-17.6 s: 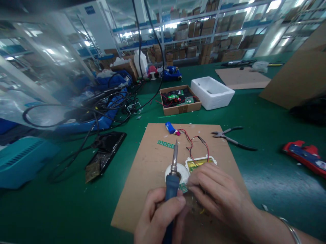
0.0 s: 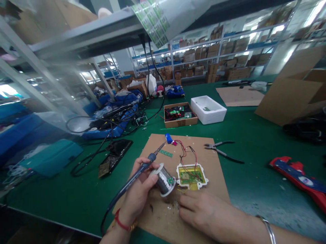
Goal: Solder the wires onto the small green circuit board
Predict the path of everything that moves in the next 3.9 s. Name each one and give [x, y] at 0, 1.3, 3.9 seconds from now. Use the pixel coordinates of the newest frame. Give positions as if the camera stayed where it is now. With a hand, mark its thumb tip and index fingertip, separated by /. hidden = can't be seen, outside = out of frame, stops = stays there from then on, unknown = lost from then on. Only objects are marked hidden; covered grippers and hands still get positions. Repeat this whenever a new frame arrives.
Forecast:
soldering iron with blue handle: [145, 165] [123, 169] [142, 171]
white spool of solder wire: [165, 180] [146, 167] [162, 187]
left hand: [156, 173]/[148, 163] [140, 167]/[128, 163] [157, 191]/[149, 181]
right hand: [183, 216]/[186, 220] [184, 219]/[192, 228] [211, 193]/[211, 201]

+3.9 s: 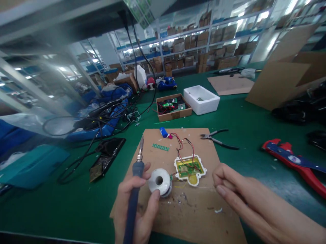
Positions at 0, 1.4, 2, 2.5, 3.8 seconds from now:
soldering iron with blue handle: [138, 171] [167, 172] [160, 173] [165, 174] [159, 177]
white spool of solder wire: [160, 183] [176, 179] [174, 181] [175, 181] [172, 181]
thin yellow wire: hidden [184, 183] hidden hidden [190, 179]
left hand: [156, 190]/[145, 181] [173, 188]/[176, 186] [168, 190]/[169, 184] [171, 192]/[174, 186] [172, 192]/[170, 185]
right hand: [213, 185]/[213, 193] [186, 173]/[185, 180] [185, 181]/[181, 186] [193, 192]/[191, 198] [186, 180]/[184, 184]

